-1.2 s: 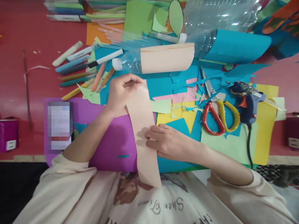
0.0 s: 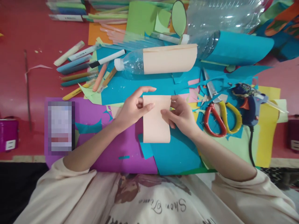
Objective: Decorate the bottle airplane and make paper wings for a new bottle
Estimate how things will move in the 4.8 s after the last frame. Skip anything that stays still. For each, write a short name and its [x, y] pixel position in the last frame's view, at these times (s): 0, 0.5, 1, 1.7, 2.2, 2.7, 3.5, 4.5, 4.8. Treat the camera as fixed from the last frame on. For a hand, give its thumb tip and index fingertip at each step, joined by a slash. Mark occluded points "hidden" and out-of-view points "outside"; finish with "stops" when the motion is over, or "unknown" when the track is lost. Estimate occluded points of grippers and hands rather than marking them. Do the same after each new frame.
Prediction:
peach paper strip: [156, 120] [155, 127] [155, 127] [156, 127] [155, 127] [155, 127] [162, 103] [165, 88] [164, 87]
left hand: [157, 106]/[156, 93] [153, 110]/[155, 102] [152, 108]/[154, 104] [153, 108]/[157, 105] [153, 107]/[157, 100] [152, 107]/[157, 104] [152, 115]/[158, 110] [145, 100]/[141, 92] [145, 98]/[145, 99]
right hand: [159, 110]/[166, 102] [160, 108]/[162, 103] [160, 107]/[162, 104] [161, 107]/[163, 105] [161, 107]/[163, 105] [160, 108]/[163, 105] [179, 97]/[172, 89] [188, 93]/[186, 77] [189, 92]/[185, 78]

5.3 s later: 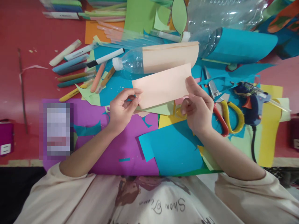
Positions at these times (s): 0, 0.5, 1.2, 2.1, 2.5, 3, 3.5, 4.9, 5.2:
peach paper strip: [164, 86] [164, 85] [165, 85] [181, 117] [166, 110] [165, 111] [165, 113] [163, 111] [163, 111]
white marker with black tip: [108, 56] [108, 56] [108, 56] [108, 56] [108, 56] [108, 56] [86, 49] hidden [236, 74]
black marker cap: [92, 63] [92, 63] [92, 63] [92, 63] [92, 63] [92, 63] [73, 54] [181, 86] [181, 86]
left hand: [142, 97]/[141, 93] [141, 100]/[140, 83] [143, 108]/[141, 80] [151, 116]/[162, 116] [167, 144]/[177, 133] [166, 153]/[178, 136] stops
right hand: [188, 94]/[183, 78] [189, 94]/[185, 78] [189, 95]/[186, 77] [189, 90]/[179, 93] [173, 94]/[162, 97] [125, 62]/[120, 66] [86, 50]/[80, 58] [200, 75]/[193, 80] [227, 76]/[275, 38]

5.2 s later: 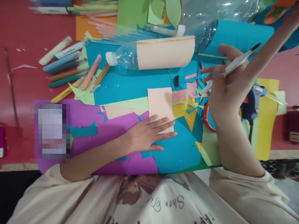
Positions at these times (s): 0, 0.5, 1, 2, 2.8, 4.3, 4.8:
white marker with black tip: [232, 67] [220, 70] [174, 100] [169, 97] [174, 93] [174, 106] [172, 110]
left hand: [163, 150]/[176, 134] [163, 150]/[176, 134] [164, 150]/[177, 134] [163, 150]/[177, 134] [164, 149]/[176, 133] [156, 118]/[151, 84] [156, 117]/[149, 82]
right hand: [223, 70]/[272, 25] [198, 82]/[186, 72] [164, 92]/[165, 92] [162, 87]/[165, 90] [164, 82]/[168, 85] [157, 105]/[158, 105] [155, 110]/[156, 109]

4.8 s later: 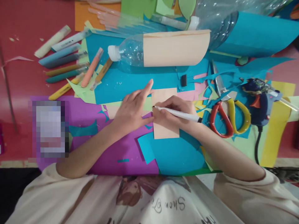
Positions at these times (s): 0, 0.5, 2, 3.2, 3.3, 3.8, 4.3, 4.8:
white marker with black tip: [178, 114] [176, 112] [184, 107] [204, 102] [205, 102] [234, 102] [209, 95] [209, 108]
black marker cap: [184, 80] [184, 80] [184, 80] [184, 80] [184, 80] [184, 80] [186, 79] [172, 90]
left hand: [160, 119]/[154, 81] [160, 118]/[155, 80] [158, 117]/[155, 81] [156, 116]/[154, 81] [156, 117]/[154, 81] [155, 116]/[154, 81] [153, 115]/[155, 83] [156, 113]/[158, 95]
right hand: [159, 112]/[160, 111] [156, 111]/[156, 109] [167, 100]/[169, 100] [182, 99]/[189, 104] [183, 99]/[189, 104] [207, 88]/[198, 93] [209, 82]/[178, 83] [219, 92]/[170, 101]

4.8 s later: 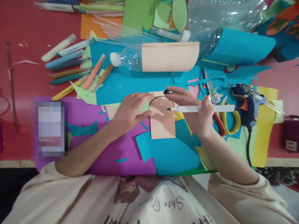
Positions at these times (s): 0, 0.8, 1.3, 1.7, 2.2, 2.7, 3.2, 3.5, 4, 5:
peach paper strip: [162, 116] [162, 116] [162, 116] [162, 116] [162, 116] [162, 116] [162, 116] [162, 115] [160, 116] [151, 104]
white marker with black tip: [201, 109] [207, 107] [192, 106] [189, 107] [182, 114] [177, 113] [178, 113] [130, 80] [117, 96] [117, 96]
black marker cap: [167, 92] [147, 103] [140, 104] [140, 104] [149, 112] [153, 114] [151, 113] [110, 79] [98, 98] [98, 98]
left hand: [153, 113]/[155, 97] [148, 105]/[143, 102] [144, 103]/[143, 103] [151, 107]/[145, 105] [148, 110]/[152, 107] [154, 119]/[155, 114] [155, 117]/[157, 112] [121, 82]/[119, 79] [159, 134]/[162, 126] [150, 113]/[158, 113]
right hand: [206, 94]/[166, 102] [211, 90]/[184, 98] [186, 98]/[176, 101] [181, 101]/[176, 104] [170, 109]/[167, 111] [167, 108]/[169, 116] [167, 110]/[163, 113] [171, 100]/[168, 97] [170, 100]/[169, 97] unknown

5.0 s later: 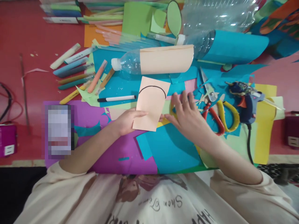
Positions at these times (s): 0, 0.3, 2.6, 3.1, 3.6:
peach paper strip: [151, 105] [142, 96] [148, 110] [149, 112] [151, 113]
red and yellow scissors: [214, 103] [214, 103] hidden [173, 127] [174, 123]
left hand: [150, 113]/[158, 112] [145, 107]/[156, 107] [151, 118]/[155, 114] [150, 118]/[160, 119] [150, 117]/[155, 118]

